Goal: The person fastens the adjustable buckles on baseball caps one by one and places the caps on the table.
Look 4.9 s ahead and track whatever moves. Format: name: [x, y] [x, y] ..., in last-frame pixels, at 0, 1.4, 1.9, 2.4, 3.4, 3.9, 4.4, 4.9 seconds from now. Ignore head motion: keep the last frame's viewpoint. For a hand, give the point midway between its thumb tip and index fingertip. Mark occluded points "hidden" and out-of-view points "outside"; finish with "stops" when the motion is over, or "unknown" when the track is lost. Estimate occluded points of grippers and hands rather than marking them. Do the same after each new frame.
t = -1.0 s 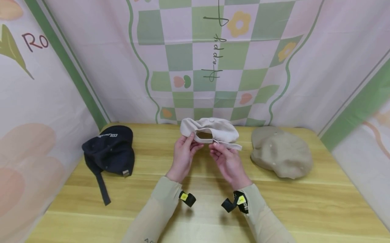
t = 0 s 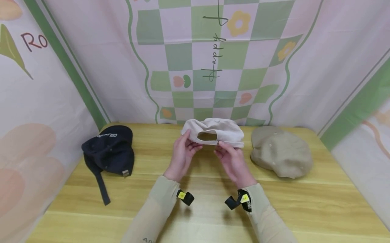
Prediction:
white baseball cap: [213, 130] [213, 136] [210, 140] [212, 142] [213, 139] [215, 144] [221, 144] [224, 146]
left hand: [201, 130] [198, 132] [195, 130] [195, 133] [199, 132] [202, 131] [204, 136] [209, 139]
right hand: [228, 141] [246, 135] [241, 140] [243, 137] [247, 143] [246, 135] [252, 134] [255, 135]

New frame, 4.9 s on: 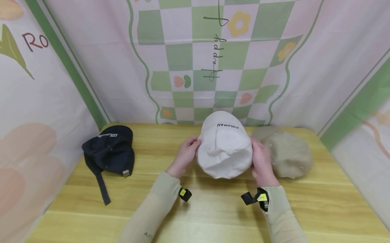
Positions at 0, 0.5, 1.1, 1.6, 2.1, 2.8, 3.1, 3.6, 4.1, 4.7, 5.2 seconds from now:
left hand: [210, 139] [214, 147] [213, 148] [216, 146] [213, 145] [198, 137] [195, 132] [182, 122] [152, 110] [126, 108] [105, 120]
right hand: [255, 135] [259, 140] [257, 142] [260, 140] [262, 136] [253, 130] [245, 131] [231, 133] [214, 133] [194, 129] [178, 138]

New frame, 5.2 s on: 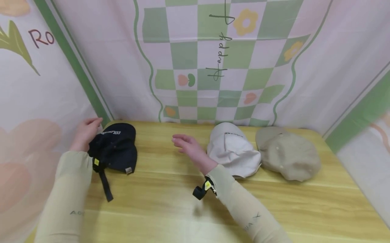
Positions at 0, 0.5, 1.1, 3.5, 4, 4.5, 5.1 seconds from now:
navy baseball cap: [114, 148] [114, 147] [118, 150] [131, 145] [135, 141] [144, 138] [155, 136]
left hand: [108, 118] [100, 133] [109, 150] [116, 142] unknown
right hand: [181, 137] [166, 152] [161, 154] [161, 152] [162, 148] [168, 144] [177, 141]

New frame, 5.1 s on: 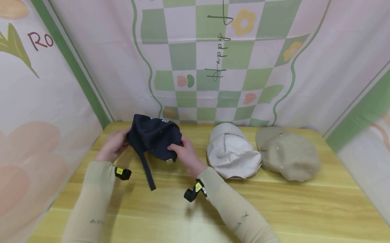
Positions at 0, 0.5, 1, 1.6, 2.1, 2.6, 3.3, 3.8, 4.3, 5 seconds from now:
navy baseball cap: [154, 137] [167, 137] [175, 135] [184, 131] [188, 125] [190, 123] [189, 120] [190, 114] stops
left hand: [142, 130] [154, 131] [163, 132] [166, 136] [173, 130] [179, 133] [179, 127] [180, 127] [181, 127] [186, 129]
right hand: [177, 142] [187, 141] [196, 135] [208, 127] [214, 126] [216, 129] [214, 131] [220, 130] [212, 135] [213, 133]

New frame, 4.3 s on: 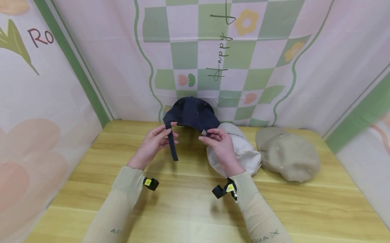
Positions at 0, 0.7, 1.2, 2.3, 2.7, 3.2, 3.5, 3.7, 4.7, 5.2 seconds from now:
navy baseball cap: [191, 114] [192, 116] [193, 113] [197, 116] [197, 117] [198, 117] [198, 116] [199, 117] [192, 116] [190, 116]
left hand: [182, 126] [187, 128] [188, 128] [190, 130] [190, 130] [191, 130] [193, 130] [193, 132] [185, 133] [185, 135]

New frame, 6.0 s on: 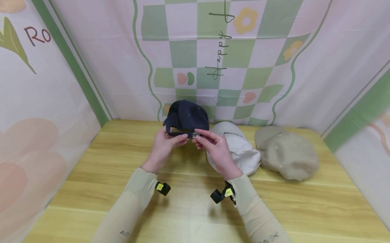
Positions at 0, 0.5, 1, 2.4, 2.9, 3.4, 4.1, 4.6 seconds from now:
left hand: [190, 134] [189, 135] [190, 136] [196, 135] stops

